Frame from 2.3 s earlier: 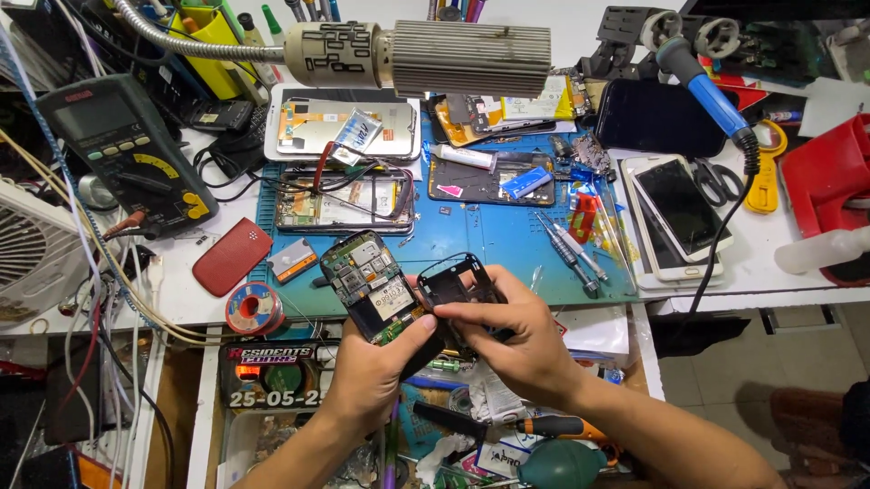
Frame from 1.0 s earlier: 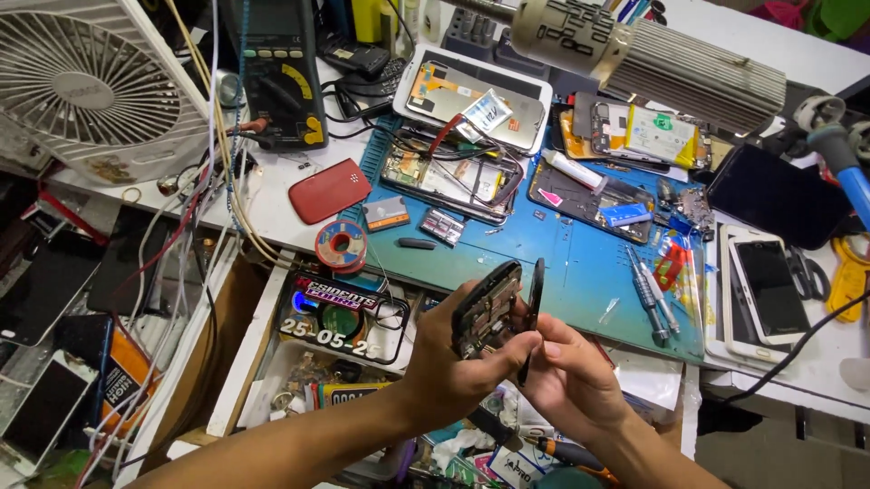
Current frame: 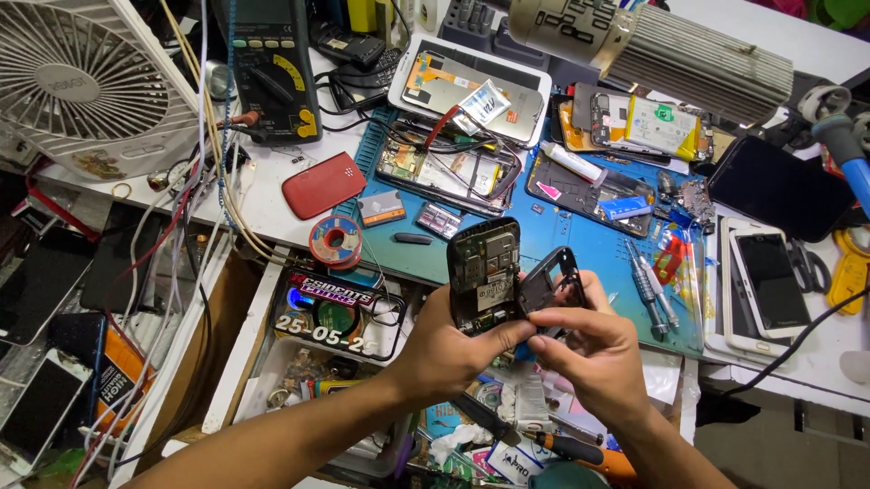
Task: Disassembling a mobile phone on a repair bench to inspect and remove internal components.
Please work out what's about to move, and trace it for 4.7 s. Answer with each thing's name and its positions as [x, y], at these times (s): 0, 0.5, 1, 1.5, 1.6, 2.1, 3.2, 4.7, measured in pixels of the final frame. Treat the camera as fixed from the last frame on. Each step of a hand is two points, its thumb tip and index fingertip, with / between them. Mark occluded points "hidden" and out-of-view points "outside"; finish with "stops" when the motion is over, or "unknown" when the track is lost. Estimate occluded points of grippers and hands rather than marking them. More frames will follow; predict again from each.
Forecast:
opened phone body with exposed circuit board: [485, 278] [480, 272] [477, 274] [490, 295] [489, 300] [487, 291] [488, 292] [471, 247]
black plastic phone midframe: [553, 292] [558, 294] [562, 292] [566, 298] [562, 297] [554, 294] [542, 313] [565, 301]
left hand: [536, 321]/[546, 290] [535, 314]/[539, 290] [530, 316]/[533, 288] [533, 324]/[531, 307] [532, 327]/[531, 298] [533, 321]/[534, 291] [536, 325]/[538, 300] [503, 281]/[508, 253]
right hand: [533, 340]/[535, 314] [535, 335]/[538, 318] [543, 331]/[542, 318] [544, 331]/[541, 325] [542, 334]/[541, 325] [534, 339]/[541, 322] [552, 345]/[557, 326] [547, 342]/[613, 272]

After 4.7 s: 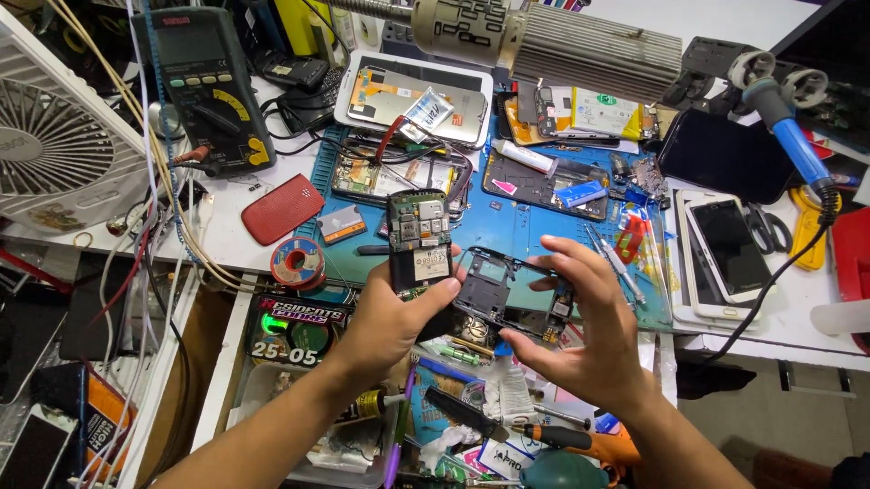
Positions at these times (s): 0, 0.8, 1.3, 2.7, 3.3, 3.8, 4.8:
black plastic phone midframe: [514, 295] [495, 297] [495, 304] stops
right hand: [505, 336]/[551, 261] [528, 302]/[509, 271] [504, 305]/[505, 284] [509, 303]/[513, 274] [518, 293]/[515, 280] [513, 301]/[515, 284] [514, 300]/[509, 296]

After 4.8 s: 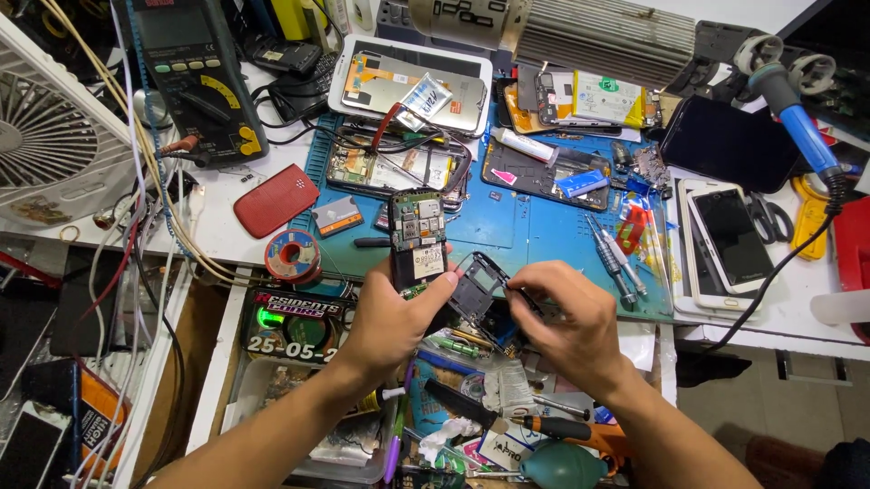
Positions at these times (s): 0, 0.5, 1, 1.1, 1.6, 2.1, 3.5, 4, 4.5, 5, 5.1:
opened phone body with exposed circuit board: [420, 251] [429, 259] [419, 250] [411, 247] [410, 246] [416, 258] [475, 288] [472, 286] [439, 318] [458, 297] [461, 276]
black plastic phone midframe: [492, 296] [496, 305] [505, 303] [501, 298] [502, 296] [511, 302] [508, 264] [505, 267] [497, 282] [515, 264] [519, 257]
left hand: [464, 283]/[459, 260] [466, 287]/[462, 260] [458, 279]/[457, 251] [452, 273]/[451, 247] [448, 272]/[446, 241] [457, 276]/[457, 250] [477, 297]/[482, 263] [481, 286]/[476, 263] [453, 278]/[481, 303] [431, 244]/[486, 255] [432, 249]/[473, 244]
right hand: [513, 293]/[509, 288] [510, 290]/[506, 289] [539, 270]/[515, 280] [545, 266]/[512, 289] [551, 265]/[516, 303] [490, 329]/[512, 248] [507, 307]/[497, 263] [510, 305]/[502, 267] [501, 322]/[514, 252] [524, 306]/[510, 257] [525, 297]/[511, 253]

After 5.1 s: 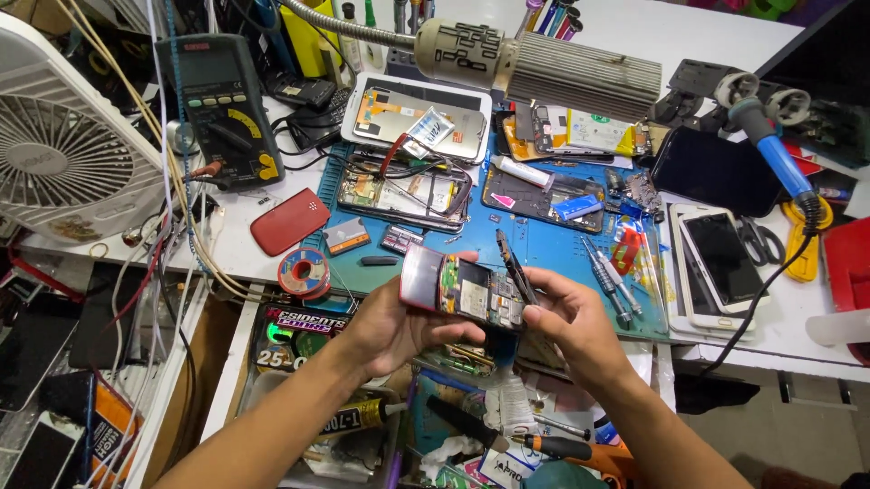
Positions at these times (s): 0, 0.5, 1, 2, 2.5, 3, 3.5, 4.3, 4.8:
opened phone body with exposed circuit board: [462, 292] [465, 289] [462, 301] [449, 300] [448, 295] [446, 288] stops
black plastic phone midframe: [517, 274] [516, 276] [527, 280] [489, 301] [487, 300] [480, 297] stops
left hand: [435, 266]/[473, 262] [470, 328]/[474, 262] [477, 347]/[473, 270] [484, 326]/[468, 279] [479, 317]/[462, 281] [474, 308]/[459, 277] [475, 307]/[459, 273] [479, 309]/[459, 277] [472, 308]/[460, 280]
right hand: [522, 312]/[510, 271] [529, 301]/[509, 276] [547, 294]/[511, 280] [492, 341]/[494, 286] [489, 352]/[492, 280] [501, 344]/[492, 291] [498, 343]/[494, 286] [500, 339]/[490, 294] [501, 337]/[483, 293]

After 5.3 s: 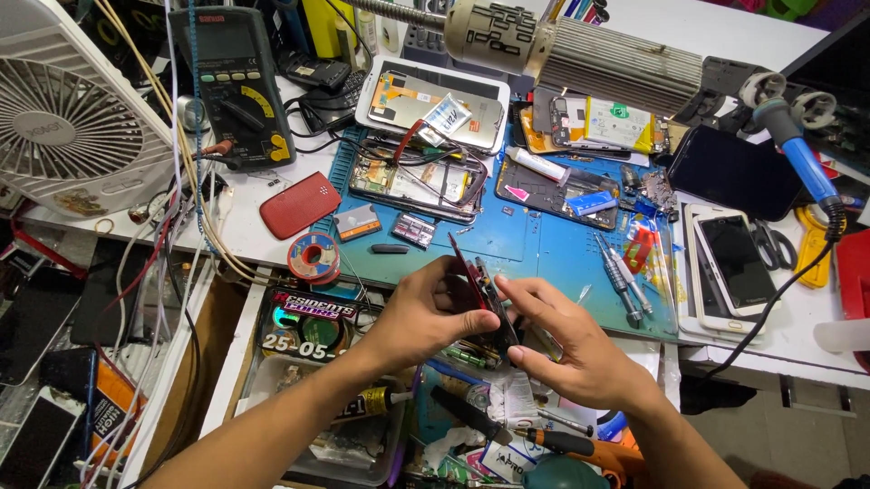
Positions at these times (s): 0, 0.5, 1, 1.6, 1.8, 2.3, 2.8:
opened phone body with exposed circuit board: [472, 288] [477, 293] [477, 295] [486, 299] stops
black plastic phone midframe: [498, 304] [502, 314] [504, 315] [515, 315] [515, 315] [516, 317] [510, 321]
left hand: [499, 319]/[482, 285] [501, 334]/[488, 290] [505, 341]/[482, 292] [499, 342]/[502, 257] [501, 339]/[500, 251] [500, 344]/[502, 255] [503, 344]/[498, 263]
right hand: [510, 350]/[494, 278] [513, 359]/[494, 285] [525, 360]/[496, 296] [526, 361]/[506, 299] [525, 361]/[503, 300] [522, 365]/[501, 303] [519, 367]/[497, 297]

